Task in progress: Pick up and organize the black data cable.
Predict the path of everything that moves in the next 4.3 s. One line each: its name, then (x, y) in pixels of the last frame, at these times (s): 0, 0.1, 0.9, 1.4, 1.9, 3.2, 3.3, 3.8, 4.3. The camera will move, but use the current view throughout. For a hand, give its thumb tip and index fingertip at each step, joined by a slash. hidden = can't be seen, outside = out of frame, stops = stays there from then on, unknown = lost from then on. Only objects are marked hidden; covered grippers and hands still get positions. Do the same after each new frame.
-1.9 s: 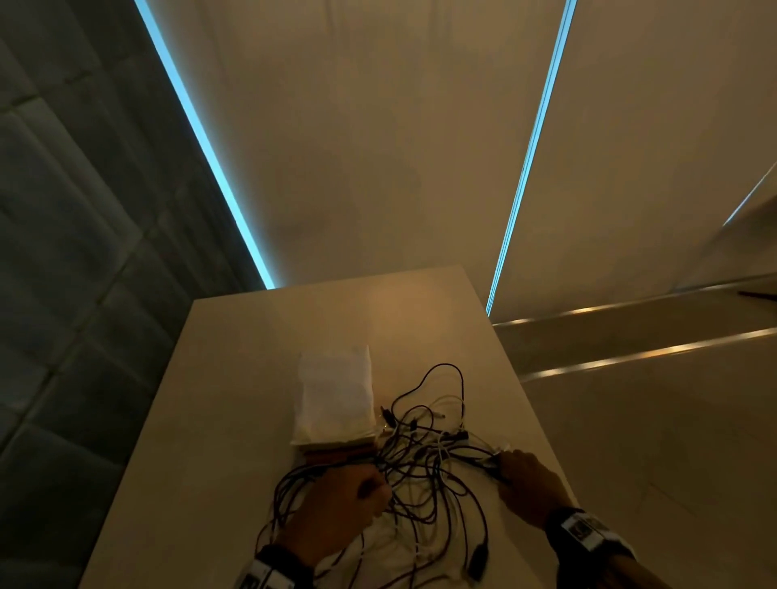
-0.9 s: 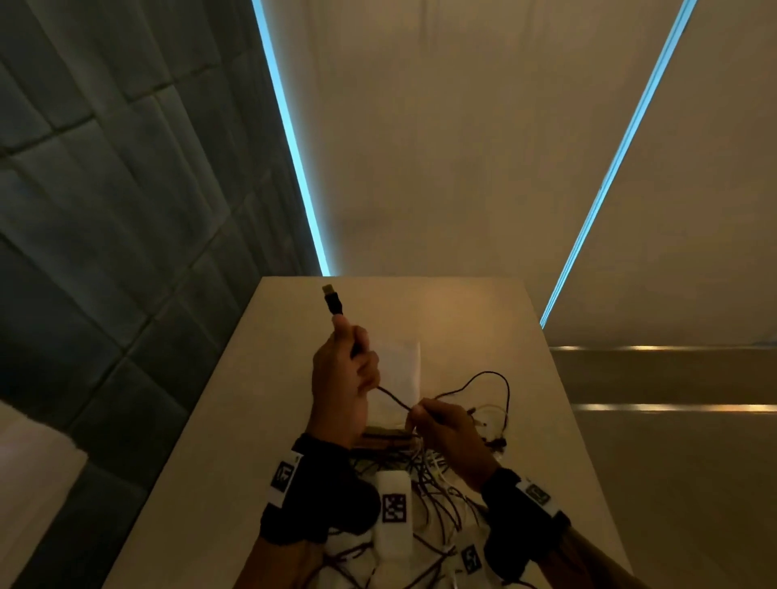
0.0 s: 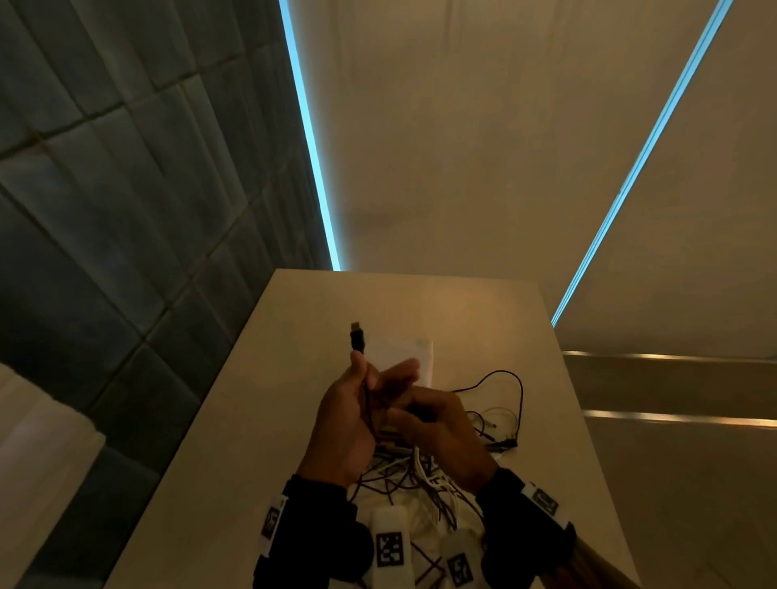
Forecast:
black USB data cable: (368, 398) (364, 401) (347, 411) (353, 406) (349, 401) (368, 408) (363, 408) (332, 401) (343, 406)
left hand: (358, 351)/(374, 388) (344, 343)/(359, 377) (305, 330)/(323, 370) (332, 355)/(346, 391) (315, 347)/(332, 390) (336, 345)/(350, 384) (327, 344)/(343, 384) (288, 329)/(304, 378) (322, 359)/(337, 392)
right hand: (391, 412)/(388, 422) (387, 423)/(388, 439) (407, 428)/(407, 447) (373, 420)/(373, 430) (397, 427)/(402, 449) (393, 436)/(389, 452) (391, 436)/(390, 457) (391, 439)/(391, 459) (371, 386)/(363, 398)

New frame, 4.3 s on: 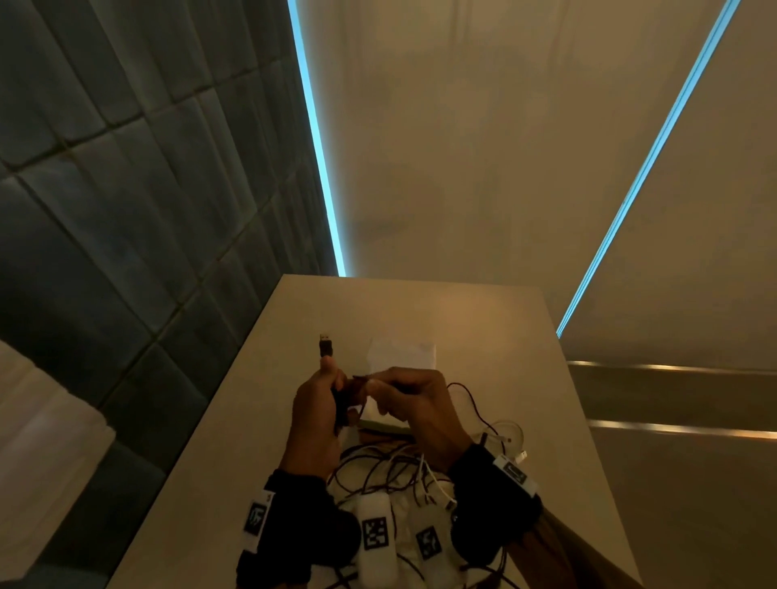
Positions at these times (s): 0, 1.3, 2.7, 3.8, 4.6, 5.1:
black USB data cable: (346, 401) (342, 400) (346, 393) (330, 375) (354, 380) (335, 380)
left hand: (327, 356)/(341, 388) (310, 359)/(325, 389) (309, 355)/(323, 381) (292, 332)/(304, 368) (324, 346)/(334, 378) (303, 343)/(315, 378)
right hand: (374, 382)/(366, 393) (379, 365)/(378, 381) (382, 365)/(380, 381) (394, 431)/(404, 448) (364, 414)/(362, 426) (386, 431)/(386, 454)

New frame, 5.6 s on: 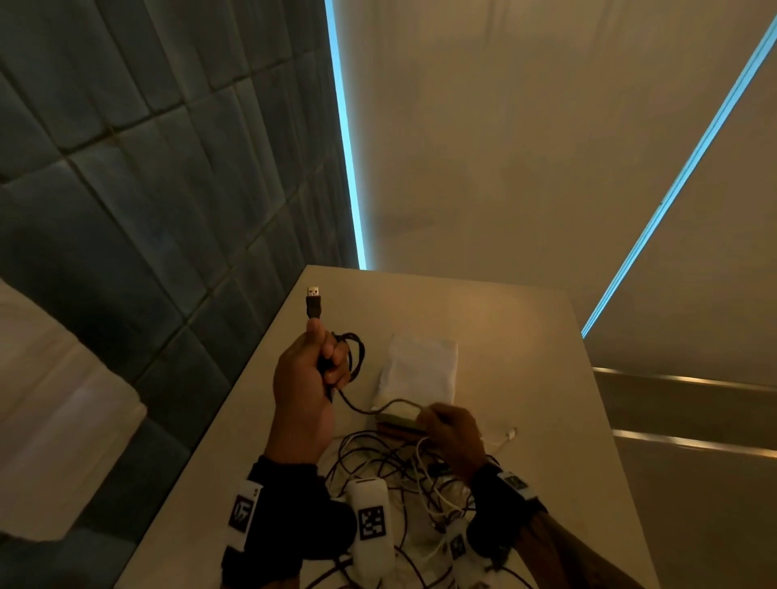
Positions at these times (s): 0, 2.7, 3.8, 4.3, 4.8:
black USB data cable: (342, 374) (453, 441) (503, 449) (438, 418) (402, 423)
left hand: (315, 320)/(326, 354) (432, 342)/(441, 382) (508, 367)/(519, 386) (405, 345)/(408, 347) (385, 336)/(396, 349)
right hand: (423, 414)/(418, 430) (664, 563)/(619, 526) (511, 451)/(493, 476) outside (551, 576)/(530, 579)

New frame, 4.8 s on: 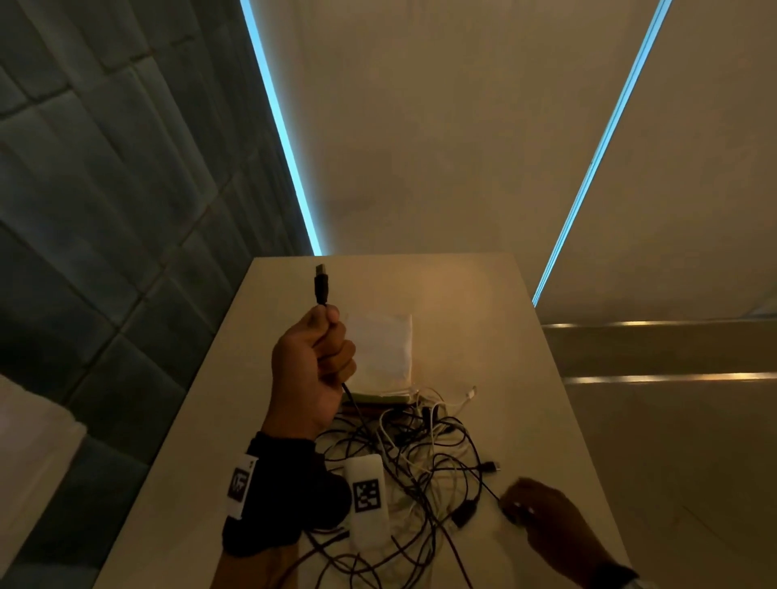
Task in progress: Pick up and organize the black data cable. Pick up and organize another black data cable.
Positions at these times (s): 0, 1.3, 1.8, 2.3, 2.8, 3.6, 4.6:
black USB data cable: (348, 395) (369, 329) (344, 383) (320, 381) (338, 380) (302, 396) (321, 383)
black data cable with oval plug: (486, 486) (376, 343) (355, 376) (349, 375) (343, 372) (319, 393) (329, 354)
left hand: (323, 311)/(333, 322) (370, 314)/(391, 332) (325, 310)/(352, 325) (303, 322)/(322, 341) (320, 304)/(334, 330) (281, 321)/(297, 340) (302, 310)/(317, 332)
right hand: (513, 514)/(494, 519) (397, 355)/(394, 373) (392, 390)/(400, 413) (406, 389)/(407, 403) (364, 384)/(370, 406) (401, 406)/(404, 424) (381, 403)/(388, 425)

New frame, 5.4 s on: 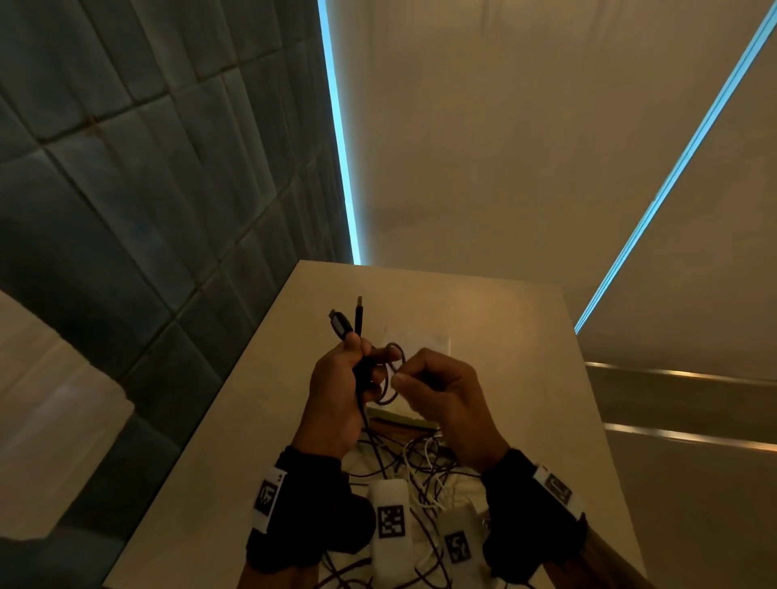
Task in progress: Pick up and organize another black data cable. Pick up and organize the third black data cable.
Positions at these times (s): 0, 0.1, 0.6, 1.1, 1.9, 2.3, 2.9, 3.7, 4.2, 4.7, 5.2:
black USB data cable: (362, 407) (370, 408) (370, 396) (359, 397) (359, 397) (399, 397) (445, 416) (502, 431) (394, 391) (424, 417) (416, 419)
black data cable with oval plug: (384, 374) (392, 365) (391, 364) (380, 367) (391, 379) (418, 392) (481, 409) (507, 438) (401, 402) (425, 425) (418, 425)
thin black data cable: hidden hidden hidden hidden (505, 477) (505, 477) (505, 477) (505, 477) (505, 477) (505, 477) (513, 455)
left hand: (353, 334)/(368, 354) (359, 329)/(375, 352) (354, 324)/(365, 346) (342, 322)/(355, 342) (355, 325)/(370, 344) (381, 333)/(386, 348) (448, 355)/(463, 381) (497, 351)/(505, 380) (357, 301)/(364, 313) (415, 326)/(432, 347) (414, 333)/(430, 354)
right hand: (399, 377)/(403, 391) (390, 396)/(395, 407) (412, 413)/(414, 431) (447, 415)/(451, 440) (619, 465)/(603, 484) outside/(756, 547) (527, 441)/(519, 464) (516, 459)/(489, 490) unknown

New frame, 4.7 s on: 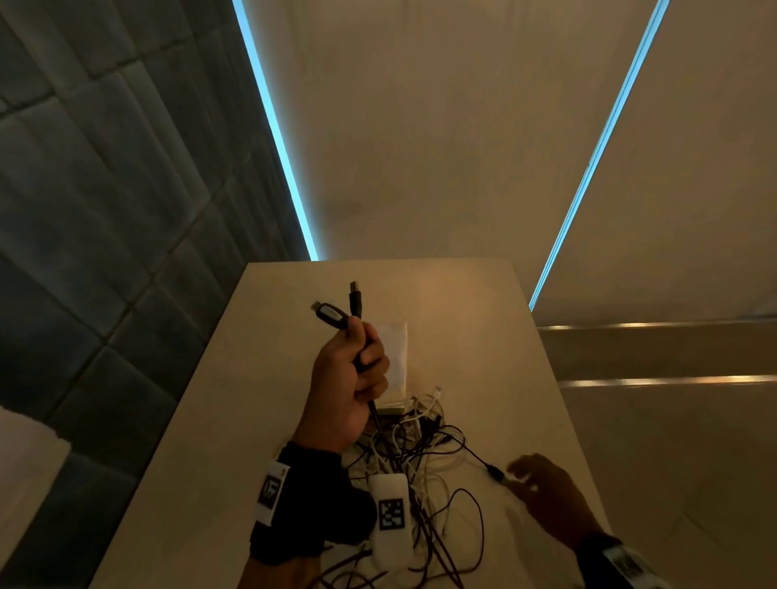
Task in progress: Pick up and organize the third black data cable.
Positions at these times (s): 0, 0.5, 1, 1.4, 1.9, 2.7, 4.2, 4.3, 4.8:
black USB data cable: (373, 408) (367, 410) (371, 343) (378, 344) (349, 395) (335, 401) (303, 417) (316, 420) (335, 396)
black data cable with oval plug: (375, 415) (370, 416) (362, 333) (367, 332) (353, 402) (338, 408) (308, 425) (321, 428) (341, 402)
thin black data cable: (471, 452) (469, 429) (392, 375) (382, 378) (369, 395) (375, 357) (367, 373) (369, 349) (358, 392)
left hand: (355, 317)/(373, 337) (356, 325)/(374, 344) (381, 339)/(394, 354) (392, 332)/(409, 345) (326, 321)/(341, 342) (325, 335)/(342, 359) (286, 332)/(302, 353) (303, 340)/(320, 359) (310, 322)/(326, 346)
right hand: (509, 477)/(508, 470) (493, 432)/(497, 428) (396, 378)/(391, 381) (400, 355)/(387, 372) (387, 403)/(394, 428) (394, 362)/(392, 382) (394, 376)/(391, 388) (385, 355)/(383, 365) (371, 394)/(374, 407)

